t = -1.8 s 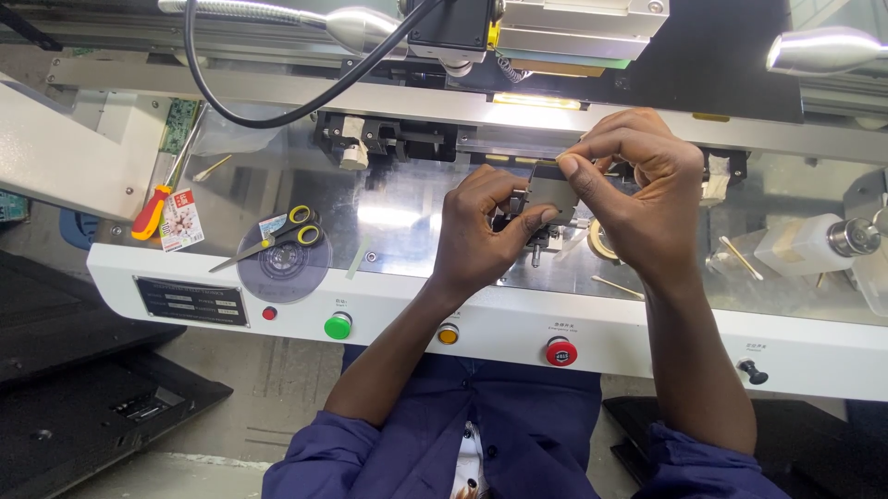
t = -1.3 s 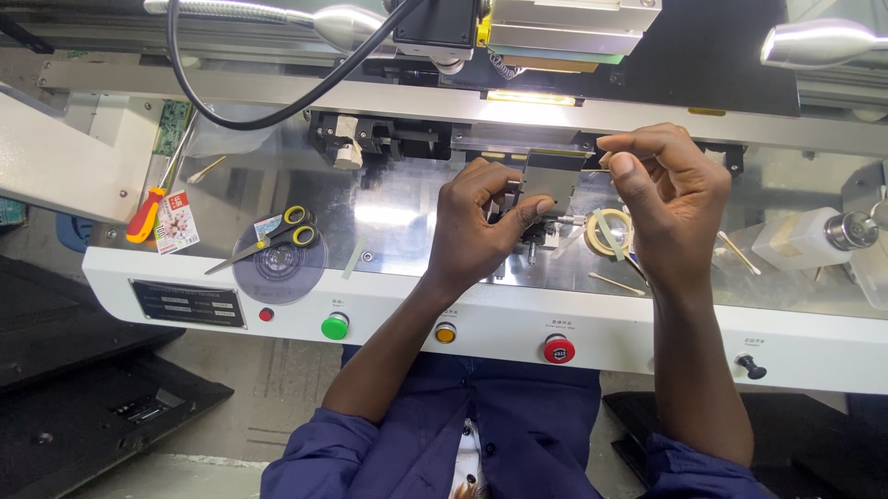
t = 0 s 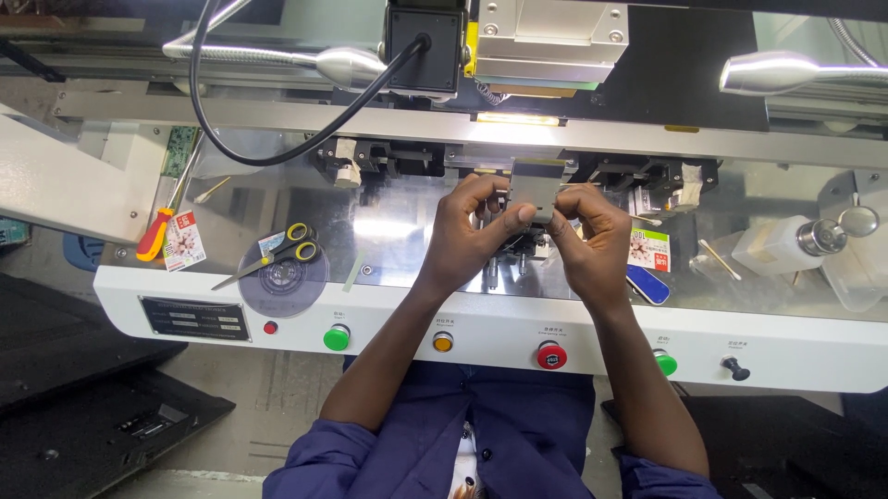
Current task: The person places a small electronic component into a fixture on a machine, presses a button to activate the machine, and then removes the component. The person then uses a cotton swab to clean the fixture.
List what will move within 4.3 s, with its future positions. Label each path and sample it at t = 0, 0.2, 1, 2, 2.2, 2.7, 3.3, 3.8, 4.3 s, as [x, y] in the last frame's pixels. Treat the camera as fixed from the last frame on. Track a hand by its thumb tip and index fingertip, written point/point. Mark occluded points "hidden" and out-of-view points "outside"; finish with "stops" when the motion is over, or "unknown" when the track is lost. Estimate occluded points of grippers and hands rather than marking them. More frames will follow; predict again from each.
small metal clamp holding a flex component: [536, 191] [532, 213] [532, 141] [521, 123] [521, 126] [521, 125] [518, 123] [519, 121] [520, 129]
left hand: [532, 214]/[524, 201] [526, 246]/[526, 214] [517, 163]/[506, 192] [505, 142]/[509, 158] [504, 144]/[504, 154] [503, 138]/[511, 158] [506, 142]/[495, 167] [505, 142]/[488, 165] [507, 142]/[504, 145]
right hand: [542, 207]/[540, 215] [537, 215]/[539, 231] [539, 162]/[538, 173] [528, 140]/[522, 142] [527, 142]/[523, 142] [558, 163]/[551, 152] [490, 276]/[490, 280] [490, 272]/[490, 276] [499, 267]/[477, 274]

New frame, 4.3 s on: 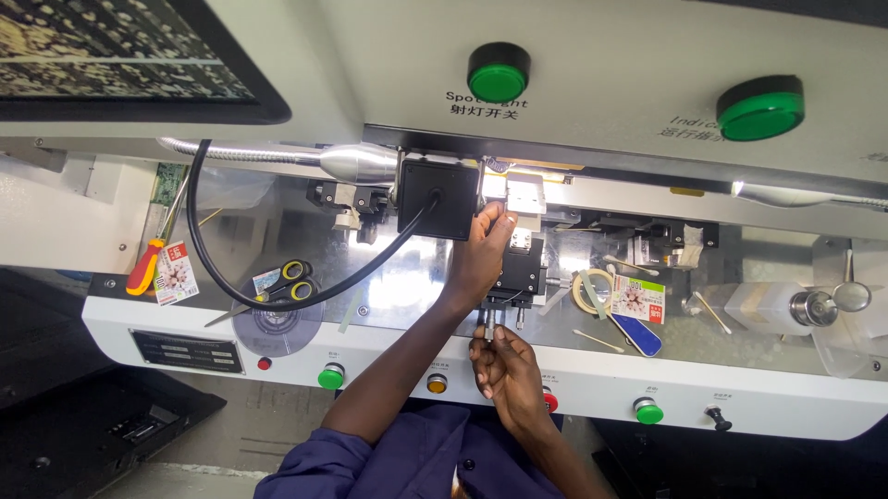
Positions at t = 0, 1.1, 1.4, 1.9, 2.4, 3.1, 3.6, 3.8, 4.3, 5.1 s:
left hand: [512, 214]/[508, 205] [510, 213]/[506, 235] [511, 213]/[502, 235] [510, 214]/[508, 233] [512, 212]/[503, 202] [512, 213]/[498, 200] [513, 215]/[513, 232] [512, 215]/[522, 217] [513, 215]/[518, 206] [513, 215]/[500, 202]

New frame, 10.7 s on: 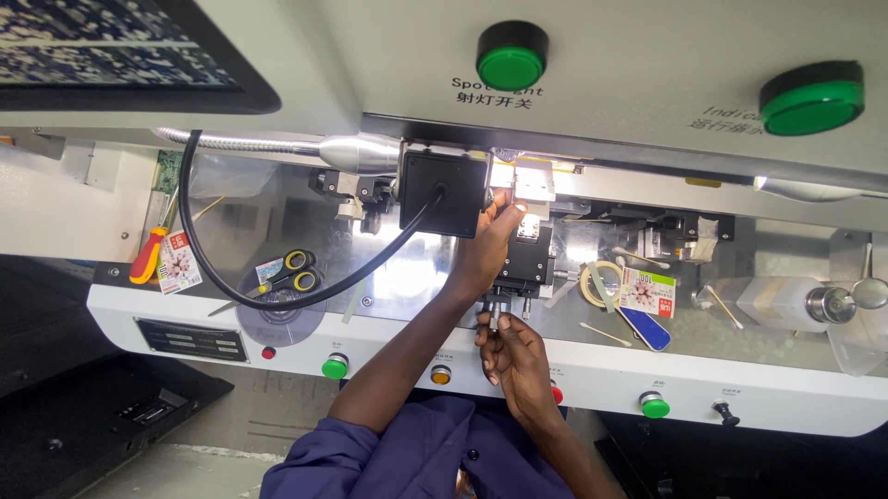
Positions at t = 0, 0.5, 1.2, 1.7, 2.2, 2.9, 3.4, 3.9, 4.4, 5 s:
right hand: [502, 318]/[478, 319] [501, 318]/[484, 324] [498, 318]/[483, 321] [500, 318]/[486, 316] [502, 317]/[484, 324] [502, 317]/[480, 323] [487, 321]/[497, 324] [488, 322]/[496, 331] [503, 318]/[482, 324] [498, 318]/[490, 327]

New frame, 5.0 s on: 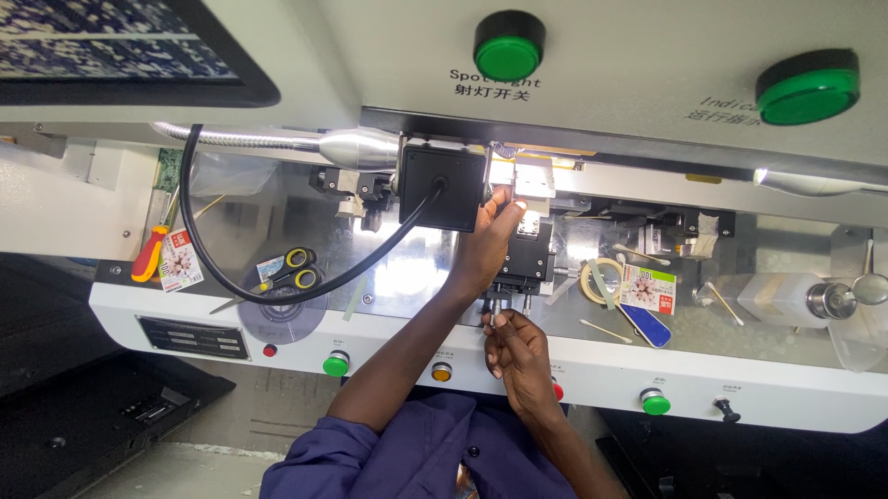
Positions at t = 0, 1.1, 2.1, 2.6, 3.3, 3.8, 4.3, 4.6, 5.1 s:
left hand: [520, 204]/[512, 189] [521, 203]/[509, 221] [520, 203]/[510, 223] [520, 203]/[513, 223] [520, 203]/[523, 218] [521, 203]/[530, 213] [521, 202]/[527, 214] stops

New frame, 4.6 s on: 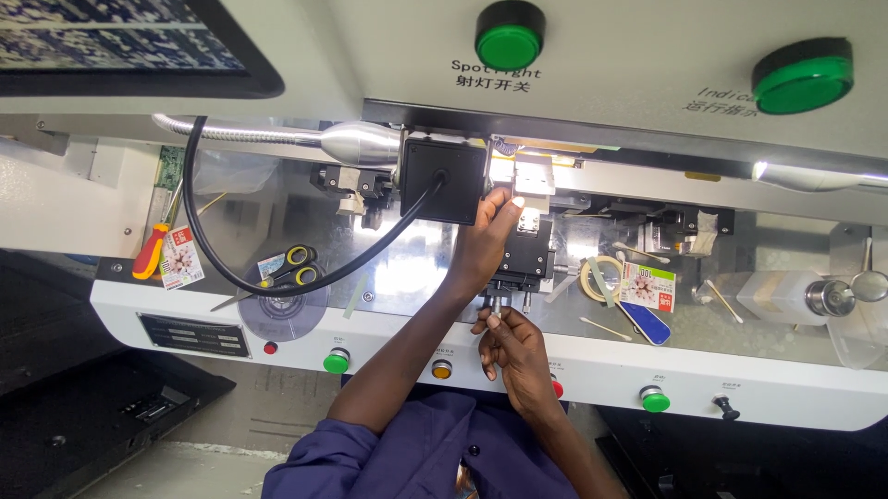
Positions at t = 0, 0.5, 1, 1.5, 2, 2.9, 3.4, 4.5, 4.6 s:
left hand: [517, 200]/[525, 204] [515, 205]/[522, 207] [514, 203]/[509, 226] [515, 203]/[511, 225] [516, 203]/[522, 211] [513, 205]/[522, 212] [467, 277]/[468, 257] [447, 377]/[434, 373] [445, 377]/[434, 373]
right hand: [490, 318]/[481, 318] [497, 315]/[473, 316] [497, 316]/[473, 315] [497, 316]/[473, 315] [503, 311]/[482, 318] [501, 313]/[480, 313] [514, 342]/[497, 323] [630, 253]/[596, 265] [633, 238]/[602, 250]

